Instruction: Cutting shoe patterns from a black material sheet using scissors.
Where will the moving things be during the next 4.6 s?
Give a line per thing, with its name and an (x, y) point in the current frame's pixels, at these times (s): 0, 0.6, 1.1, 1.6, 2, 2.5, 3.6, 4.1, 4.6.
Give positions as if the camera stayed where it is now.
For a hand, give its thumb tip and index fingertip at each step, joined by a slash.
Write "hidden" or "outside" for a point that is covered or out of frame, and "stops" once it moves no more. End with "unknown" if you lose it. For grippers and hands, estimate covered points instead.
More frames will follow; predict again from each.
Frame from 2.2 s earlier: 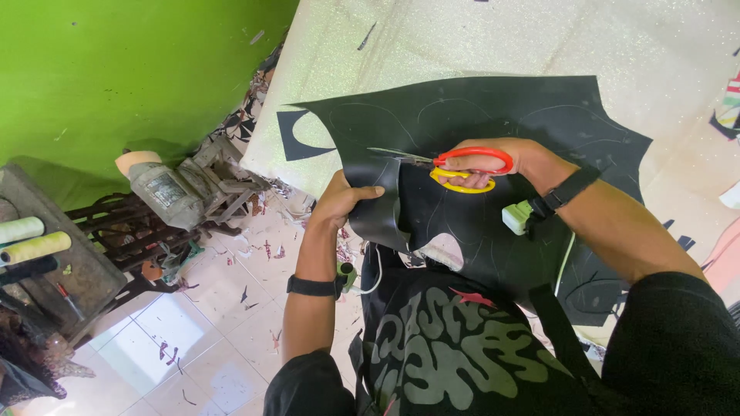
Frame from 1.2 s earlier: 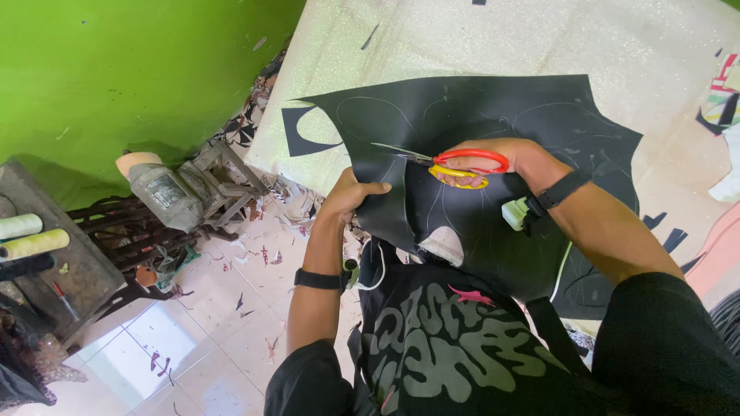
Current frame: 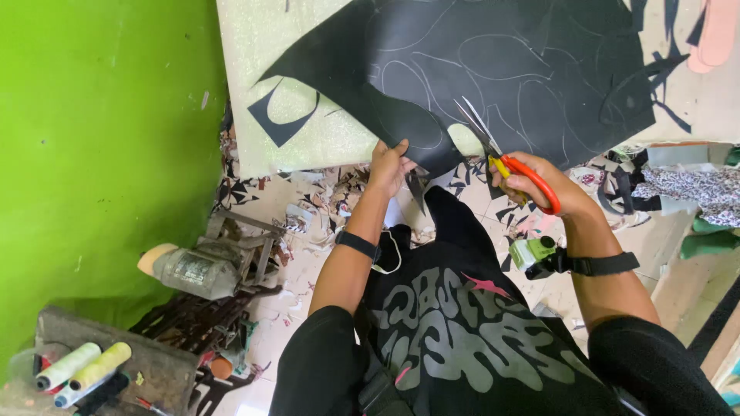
scissors with red and yellow handles: (499, 159) (458, 137) (446, 144) (416, 182) (406, 186) (391, 169) (392, 165) (384, 151) (385, 142)
large black sheet with traced patterns: (491, 64) (501, 73) (498, 72) (495, 72) (495, 70) (493, 76) (492, 79) (486, 75) (487, 72)
left hand: (406, 141)/(405, 130) (414, 141)/(415, 143) (349, 111)/(352, 116) (341, 112)/(344, 113) (341, 111)/(341, 114) (358, 127)/(354, 134) (361, 131)/(361, 144) (366, 131)/(365, 146) (370, 131)/(368, 144)
right hand: (504, 177)/(495, 175) (448, 141)/(445, 144) (443, 152)/(439, 153) (422, 190)/(410, 199) (417, 185)/(398, 198) (397, 166)/(386, 188) (392, 165)/(385, 186) (385, 147)/(377, 169) (389, 137)/(379, 163)

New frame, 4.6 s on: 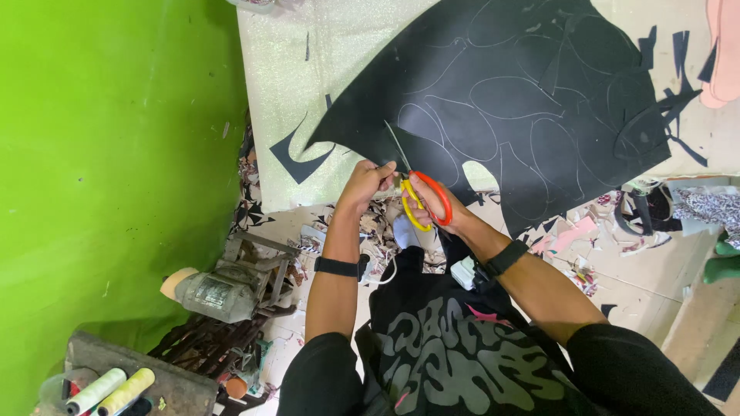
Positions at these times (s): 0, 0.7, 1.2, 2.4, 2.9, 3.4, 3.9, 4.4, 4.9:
scissors with red and yellow handles: (410, 177) (412, 164) (408, 157) (438, 170) (492, 149) (480, 120) (444, 119) (436, 121) (569, 83)
large black sheet with traced patterns: (511, 106) (511, 99) (514, 99) (516, 103) (511, 96) (503, 90) (497, 98) (498, 105) (526, 91)
small black shoe pattern piece: hidden hidden hidden hidden (430, 164) (410, 170) (410, 171) (418, 170) (485, 114)
left hand: (395, 164)/(393, 176) (399, 160)/(397, 174) (396, 156)/(390, 172) (380, 147)/(378, 144) (415, 137)/(397, 136) (386, 151)/(391, 159) (390, 155)/(393, 166) (394, 151)/(398, 157) (453, 105)/(448, 112)
right hand: (415, 173)/(405, 196) (418, 157)/(405, 181) (412, 153)/(402, 177) (444, 171)/(434, 198) (497, 155)/(482, 172) (483, 102)/(489, 139) (446, 112)/(454, 134) (437, 116)/(452, 135) (576, 114)/(548, 101)

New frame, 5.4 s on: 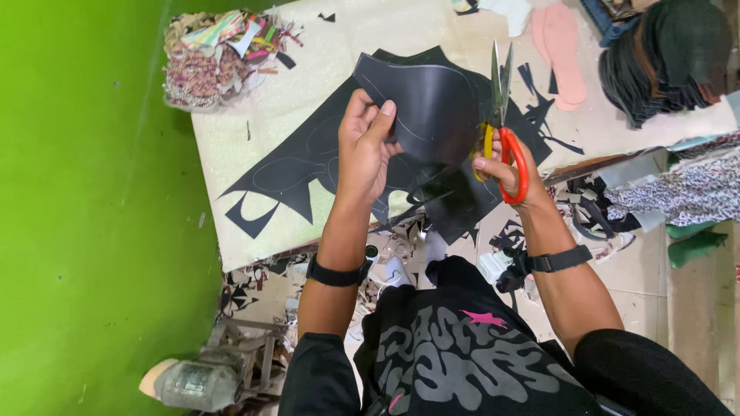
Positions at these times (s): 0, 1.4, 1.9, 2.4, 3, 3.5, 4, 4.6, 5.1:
scissors with red and yellow handles: (499, 129) (599, 123) (560, 156) (473, 173) (436, 187) (433, 191) (443, 196) stops
small black shoe pattern piece: (428, 112) (491, 139) (435, 115) (353, 112) (350, 108) (353, 115) (360, 114) (362, 117) (359, 125)
left hand: (390, 104)/(387, 100) (492, 146)/(477, 128) (479, 127)/(442, 116) (411, 135)/(374, 116) (395, 148)/(357, 110) (395, 152)/(351, 114) (401, 150)/(354, 107) (404, 152)/(359, 114) (404, 160)/(368, 129)
right hand: (478, 163)/(481, 141) (607, 144)/(586, 121) (588, 174)/(535, 162) (493, 195)/(454, 180) (445, 209)/(426, 197) (439, 213)/(424, 205) (451, 218)/(433, 214) (447, 211)/(428, 213) (435, 210)/(427, 216)

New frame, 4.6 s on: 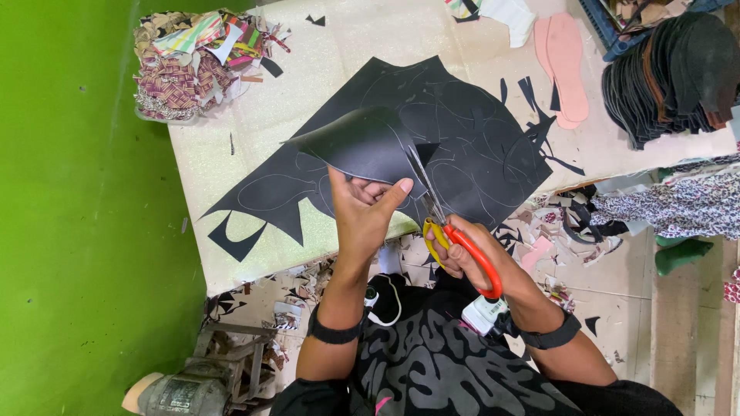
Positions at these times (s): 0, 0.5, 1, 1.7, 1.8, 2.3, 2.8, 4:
scissors with red and yellow handles: (445, 226) (441, 226) (438, 223) (437, 218) (437, 217) (425, 220) (426, 215) (436, 211)
small black shoe pattern piece: (361, 144) (356, 151) (354, 154) (359, 157) (359, 156) (350, 162) (354, 164) (360, 163)
left hand: (406, 183)/(356, 140) (405, 188)/(366, 154) (408, 190)/(379, 159) (412, 192)/(398, 169) (411, 191)/(398, 168) (376, 171)/(374, 162) (380, 171)/(378, 162) (394, 174)/(393, 169)
right hand: (454, 250)/(430, 243) (440, 244)/(429, 244) (442, 243)/(427, 239) (440, 235)/(426, 235) (436, 236)/(426, 234) (426, 237)/(411, 232) (425, 228)/(415, 233) (432, 218)/(418, 224)

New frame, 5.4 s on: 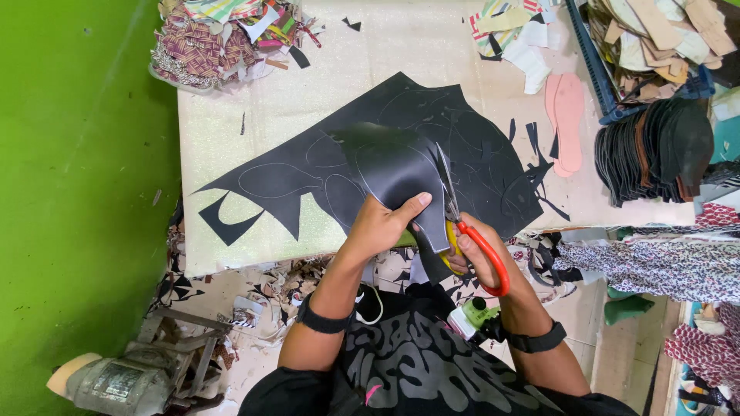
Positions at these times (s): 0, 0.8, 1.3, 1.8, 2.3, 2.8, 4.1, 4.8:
scissors with red and yellow handles: (458, 224) (464, 228) (454, 230) (453, 227) (454, 224) (469, 219) (564, 224) (597, 228)
small black shoe pattern piece: (395, 171) (398, 173) (393, 169) (399, 168) (402, 166) (416, 165) (519, 174) (572, 186)
left hand: (427, 195)/(427, 197) (428, 207)/(425, 207) (414, 182)/(412, 177) (421, 183)/(418, 179) (426, 182)/(424, 180) (443, 181)/(437, 179) (542, 195)/(530, 192) (595, 210)/(581, 202)
right hand: (463, 238)/(446, 241) (470, 244)/(447, 240) (456, 249)/(440, 242) (467, 257)/(431, 233) (463, 245)/(438, 235) (478, 241)/(459, 236) (585, 240)/(540, 237) (616, 247)/(571, 237)

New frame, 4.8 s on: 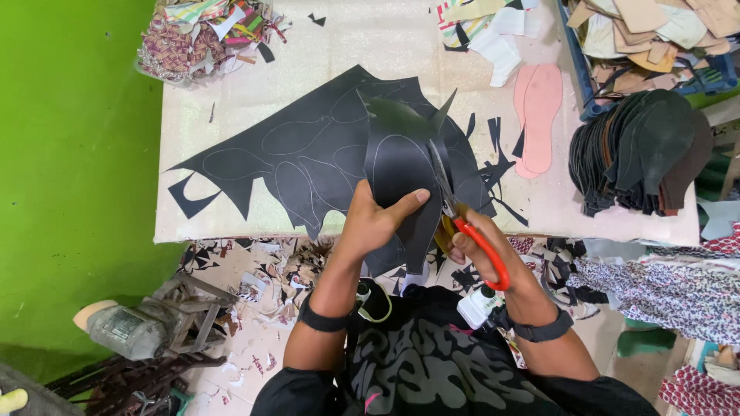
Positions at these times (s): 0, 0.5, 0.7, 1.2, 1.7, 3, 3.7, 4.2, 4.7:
scissors with red and yellow handles: (454, 218) (449, 222) (449, 222) (428, 219) (372, 213) (311, 200) (318, 191) stops
small black shoe pattern piece: (405, 168) (401, 166) (403, 167) (383, 164) (325, 157) (272, 151) (281, 151) stops
left hand: (424, 194)/(419, 185) (410, 174)/(412, 172) (414, 175)/(417, 175) (395, 172)/(398, 171) (335, 165)/(340, 168) (274, 159)/(284, 166) (283, 159)/(291, 166) (281, 140)/(290, 145) (278, 143)/(290, 149)
right hand: (455, 236)/(442, 228) (444, 245)/(441, 231) (454, 247)/(431, 227) (427, 244)/(413, 222) (361, 227)/(356, 208) (296, 209)/(310, 213) (305, 203)/(317, 205) (301, 200)/(315, 188) (305, 201)/(318, 201)

